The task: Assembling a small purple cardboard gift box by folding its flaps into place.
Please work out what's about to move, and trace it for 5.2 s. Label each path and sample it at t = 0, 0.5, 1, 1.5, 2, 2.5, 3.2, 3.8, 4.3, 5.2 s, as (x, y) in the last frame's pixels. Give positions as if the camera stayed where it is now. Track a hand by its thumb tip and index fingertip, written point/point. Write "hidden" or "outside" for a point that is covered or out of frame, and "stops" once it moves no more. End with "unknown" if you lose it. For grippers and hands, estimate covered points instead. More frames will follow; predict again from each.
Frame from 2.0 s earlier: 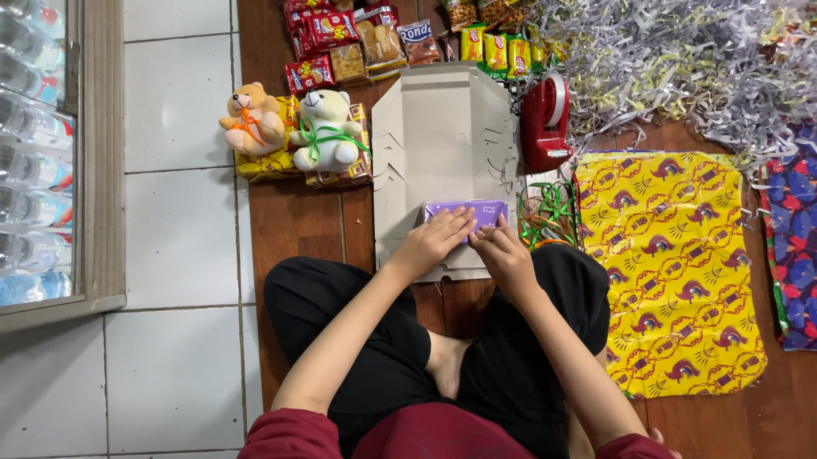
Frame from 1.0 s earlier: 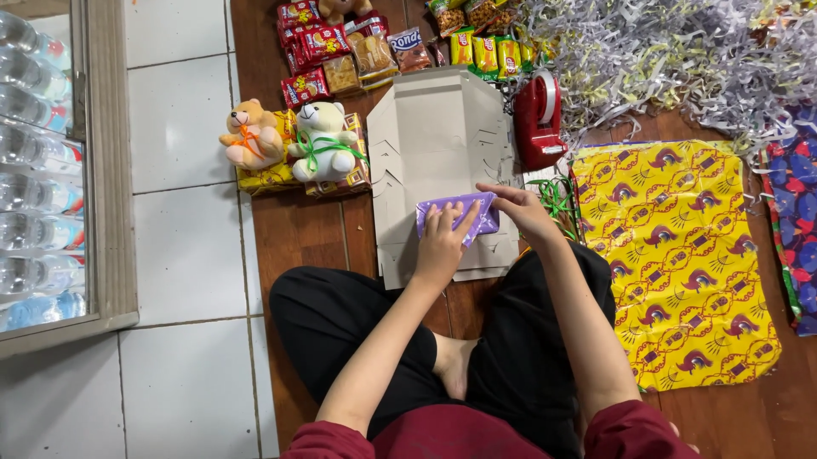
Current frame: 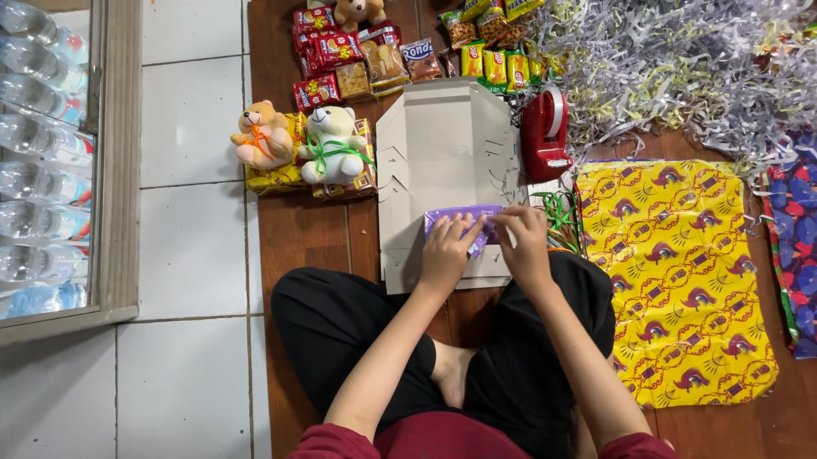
left hand: (466, 231)/(487, 217) (453, 251)/(469, 224) (451, 240)/(457, 230) (453, 236)/(456, 232) (466, 240)/(455, 229) (465, 234)/(461, 230) (466, 225)/(465, 234) (471, 250)/(466, 243) (464, 252)/(466, 233) (490, 269)/(476, 224)
right hand: (499, 227)/(488, 218) (477, 240)/(470, 229) (468, 235)/(456, 218) (467, 245)/(461, 229) (466, 232)/(471, 237) (471, 227)/(475, 232) (483, 225)/(480, 229) (474, 251)/(476, 245) (478, 245)/(477, 251) (474, 224)/(484, 211)

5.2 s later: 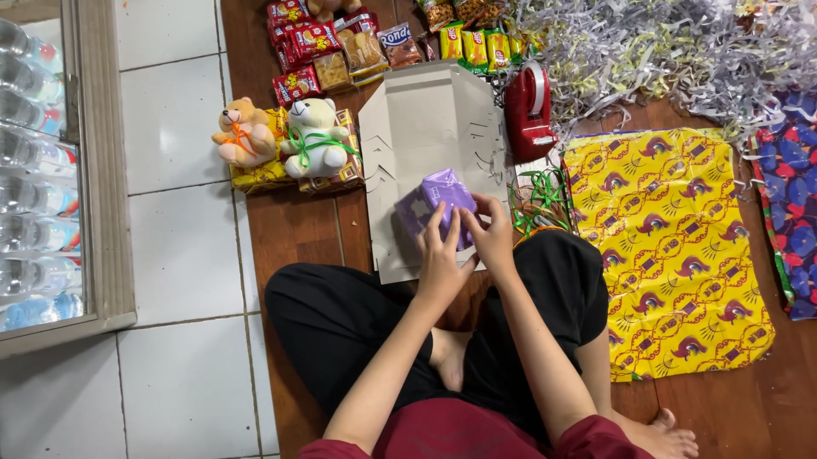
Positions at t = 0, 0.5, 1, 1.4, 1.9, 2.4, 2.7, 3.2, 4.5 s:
small purple gift box: (435, 210) (427, 224) (438, 221) (437, 218) (436, 221) (431, 224) (432, 225) (433, 227) (438, 228)
left hand: (477, 256)/(461, 211) (440, 251)/(412, 221) (441, 264)/(442, 210) (437, 247)/(443, 207) (427, 226)/(428, 220) (427, 223)/(430, 225) (430, 225)/(429, 229) (436, 224)/(429, 230) (434, 251)/(426, 216)
right hand: (458, 211)/(469, 198) (440, 223)/(449, 212) (441, 237)/(442, 243) (460, 230)/(467, 215) (439, 224)/(435, 220) (443, 218)/(435, 221) (442, 217)/(436, 221) (441, 221)/(438, 216) (435, 237)/(431, 234)

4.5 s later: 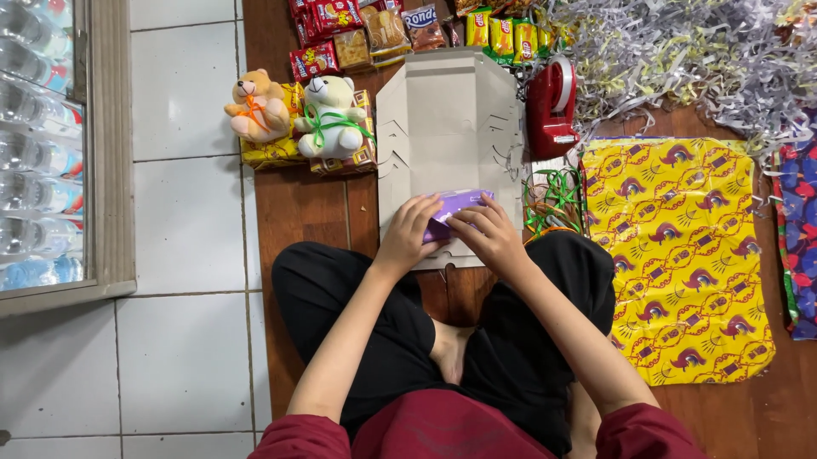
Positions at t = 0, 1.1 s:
right hand: (453, 223)/(450, 220) (476, 214)/(471, 212)

